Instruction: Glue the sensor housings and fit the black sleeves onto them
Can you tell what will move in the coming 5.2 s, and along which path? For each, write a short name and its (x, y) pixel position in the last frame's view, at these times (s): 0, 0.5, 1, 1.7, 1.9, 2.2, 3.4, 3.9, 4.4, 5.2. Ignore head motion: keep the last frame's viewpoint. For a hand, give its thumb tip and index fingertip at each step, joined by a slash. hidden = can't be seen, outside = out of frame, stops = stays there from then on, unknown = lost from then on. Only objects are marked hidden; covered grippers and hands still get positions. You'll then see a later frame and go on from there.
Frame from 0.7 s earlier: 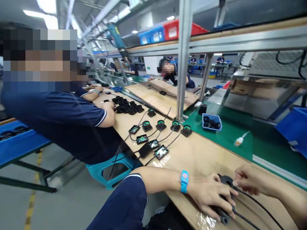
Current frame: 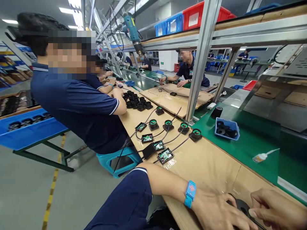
black sensor housing with cable and circuit box: (241, 207) (241, 206) (240, 205) (241, 209) (239, 208) (239, 208) (245, 210) (250, 213) (249, 197) (255, 177)
black sensor housing with cable and circuit box: hidden hidden outside outside outside outside outside outside (243, 214) (252, 190)
left hand: outside outside outside outside outside outside (236, 217)/(247, 212) outside/(257, 212) (236, 221)/(257, 202) (243, 193)/(256, 198)
right hand: (249, 216)/(259, 215) (251, 214)/(258, 212) (246, 213)/(259, 214) (268, 221)/outside outside outside outside outside outside outside

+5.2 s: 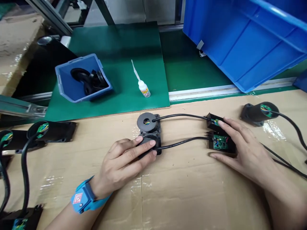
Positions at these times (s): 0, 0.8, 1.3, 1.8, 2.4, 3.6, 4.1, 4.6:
black sensor housing with cable and circuit box: (149, 123) (148, 116) stops
black sensor housing with cable and circuit box: (151, 143) (148, 138) (152, 138) stops
black sensor housing with cable and circuit box: (52, 132) (52, 132) (52, 132) (52, 132) (52, 132) (40, 138) (53, 155) (138, 180)
black sensor housing with cable and circuit box: (17, 140) (17, 140) (17, 140) (17, 140) (17, 140) (16, 143) (29, 178) (129, 223)
left hand: (148, 153)/(153, 153) (149, 151)/(152, 141) (148, 169)/(146, 145) outside outside (28, 137)/(33, 121) (19, 182)/(60, 143) outside/(127, 178)
right hand: (212, 150)/(220, 123) (212, 147)/(217, 124) (226, 132)/(219, 124) unknown

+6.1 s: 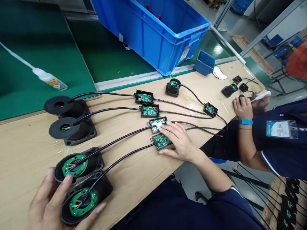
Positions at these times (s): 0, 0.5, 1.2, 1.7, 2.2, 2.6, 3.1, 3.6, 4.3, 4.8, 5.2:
black sensor housing with cable and circuit box: (85, 199) (86, 198) (86, 198) (86, 198) (86, 198) (86, 198) (85, 215) outside outside outside outside
black notched ring cap: hidden hidden hidden hidden (26, 221) (25, 226) (21, 228) stops
white glue bottle with long nozzle: (51, 80) (51, 80) (51, 80) (44, 74) (68, 121) (130, 167) (121, 187) (115, 203) (91, 215) stops
right hand: (158, 154)/(158, 130) (163, 151)/(160, 134) (99, 97)/(99, 91) (34, 78)/(47, 77) (56, 129)/(73, 120) (134, 165)/(123, 164) (117, 188)/(128, 169) (104, 203)/(120, 189) (73, 224)/(95, 211) (73, 225)/(95, 212) (72, 225)/(94, 214)

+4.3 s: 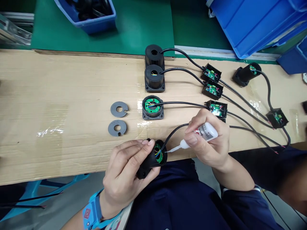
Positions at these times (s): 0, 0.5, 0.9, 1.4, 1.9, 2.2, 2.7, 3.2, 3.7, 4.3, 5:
black sensor housing with cable and circuit box: (153, 107) (153, 107) (153, 107) (153, 107) (153, 107) (153, 107) (153, 107) (153, 107) (153, 107) (145, 118) (142, 120)
black sensor housing with cable and circuit box: (153, 157) (152, 157) (152, 156) (152, 155) (152, 158) (153, 156) (155, 156) (157, 155) (156, 145) stops
white glue bottle with long nozzle: (201, 135) (201, 135) (199, 134) (199, 133) (199, 133) (203, 128) (187, 136) (196, 130) (212, 99) (197, 90) (193, 98)
left hand: (153, 155)/(156, 142) (153, 154)/(157, 140) (152, 154)/(157, 140) (152, 154)/(157, 141) (158, 159)/(154, 140) (159, 162)/(156, 140) (161, 164)/(156, 140) (161, 165)/(157, 140) (158, 120)/(146, 97) (150, 123)/(152, 99) (152, 126)/(150, 105)
right hand: (182, 134)/(189, 137) (182, 135)/(187, 138) (182, 135)/(187, 138) (181, 133)/(187, 137) (182, 135)/(187, 136) (194, 123)/(191, 130) (158, 144)/(177, 142) (170, 132)/(185, 135) (209, 84)/(202, 105) (192, 83)/(191, 99) (177, 102)/(184, 104)

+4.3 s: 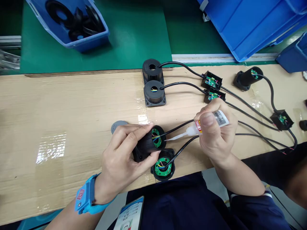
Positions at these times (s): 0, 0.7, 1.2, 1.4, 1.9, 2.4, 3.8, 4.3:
black sensor housing with cable and circuit box: (150, 142) (148, 143) (147, 142) (148, 142) (154, 136) (159, 135) stops
white glue bottle with long nozzle: (209, 123) (205, 133) (207, 138) (207, 136) (207, 101) (178, 106) stops
right hand: (202, 113)/(199, 123) (187, 134)/(193, 130) (188, 136)/(194, 135) (188, 136)/(194, 136) (207, 76)/(203, 104) (165, 93)/(177, 109) (169, 92)/(180, 108) (168, 94)/(179, 109)

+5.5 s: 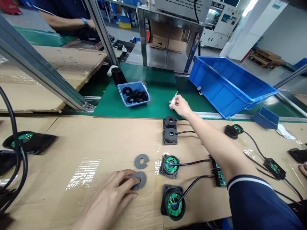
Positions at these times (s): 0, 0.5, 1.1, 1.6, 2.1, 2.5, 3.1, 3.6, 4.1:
black notched ring cap: (138, 180) (159, 211) (160, 207) (180, 199) (179, 198) (176, 204) (174, 199) stops
black notched ring cap: (141, 161) (141, 161) (141, 161) (141, 161) (141, 161) (141, 161) (141, 161) (146, 160) (159, 168)
left hand: (139, 188)/(139, 183) outside/(156, 221) (162, 216)/(163, 214) (182, 214)/(187, 188) (180, 213)/(189, 198) (183, 227)/(187, 192) (174, 203)/(189, 193) (146, 170)/(146, 161) (161, 178)/(159, 172)
right hand: (171, 94)/(170, 98) (196, 198)/(193, 182) (197, 197)/(197, 194) (197, 198)/(197, 193) outside/(191, 219) (183, 226)/(185, 221) (181, 226)/(184, 218) (182, 224)/(183, 218) (181, 221)/(183, 219)

